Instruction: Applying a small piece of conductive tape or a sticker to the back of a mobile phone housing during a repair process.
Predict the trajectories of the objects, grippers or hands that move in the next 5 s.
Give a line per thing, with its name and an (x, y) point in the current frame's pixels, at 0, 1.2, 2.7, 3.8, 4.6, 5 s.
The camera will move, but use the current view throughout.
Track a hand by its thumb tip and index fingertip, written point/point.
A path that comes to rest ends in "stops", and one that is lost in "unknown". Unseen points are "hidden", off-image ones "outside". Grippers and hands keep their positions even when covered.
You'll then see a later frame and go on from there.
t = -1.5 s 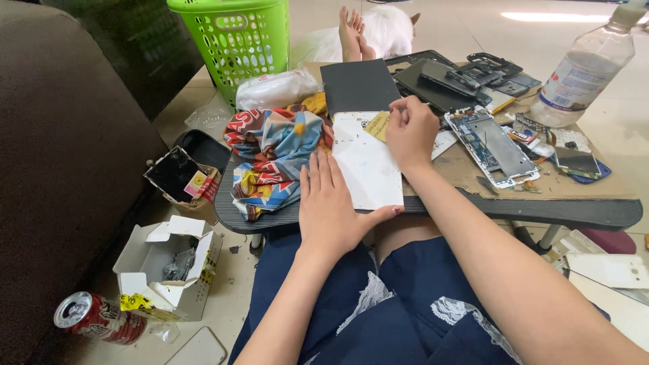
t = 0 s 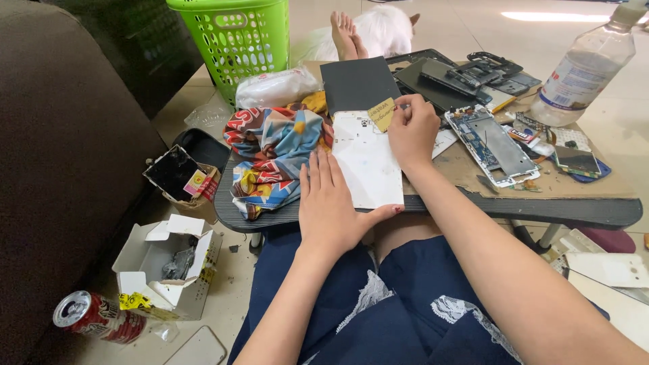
small yellow card: (382, 115) (376, 119) (371, 122) (375, 120) stops
right hand: (399, 110)/(401, 102) (394, 113)/(388, 108) (391, 116)/(384, 112) (393, 114)/(387, 109) stops

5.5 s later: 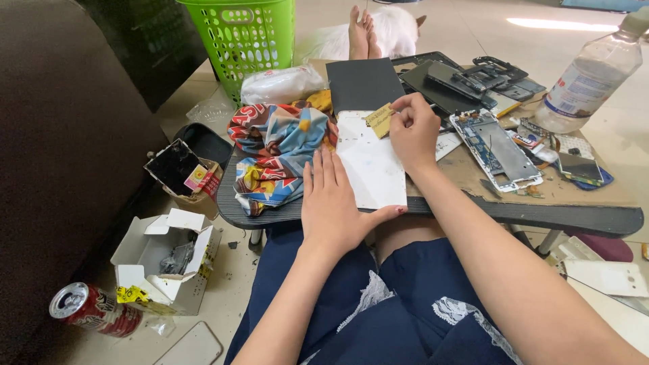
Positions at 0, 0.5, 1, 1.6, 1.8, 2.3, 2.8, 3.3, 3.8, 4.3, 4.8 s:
small yellow card: (381, 121) (377, 121) (373, 125) (376, 120) (374, 120) (367, 122) (354, 119) stops
right hand: (399, 118)/(393, 110) (396, 118)/(392, 107) (390, 120)/(387, 112) (391, 116)/(389, 105) (390, 115)/(388, 106) (381, 117)/(382, 108) (368, 112)/(366, 104) stops

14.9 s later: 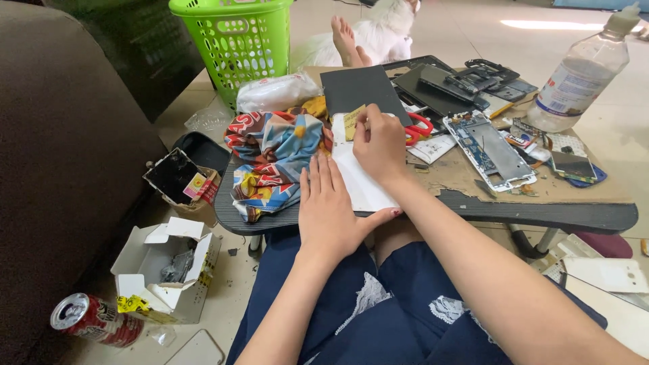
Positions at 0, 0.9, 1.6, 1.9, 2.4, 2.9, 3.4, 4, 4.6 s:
small yellow card: (352, 124) (354, 122) (351, 124) (347, 126) (350, 128) (401, 121) (432, 138) (500, 124) (500, 124)
colorful printed cloth: (275, 159) (275, 159) (275, 159) (275, 159) (275, 159) (275, 159) (275, 159) (285, 157) (297, 141)
left hand: (401, 212)/(332, 160) (401, 211)/(331, 160) (401, 212)/(332, 160) (401, 212)/(332, 161) (401, 212)/(332, 161) (403, 217)/(328, 156) (390, 206)/(331, 155) (257, 158)/(224, 174) (382, 173)/(369, 189)
right hand: (361, 124)/(358, 120) (361, 124)/(358, 120) (357, 124)/(354, 122) (353, 127)/(350, 125) (358, 130)/(355, 128) (411, 128)/(414, 108) (446, 144)/(450, 133) (409, 160)/(429, 190) (389, 159)/(393, 184)

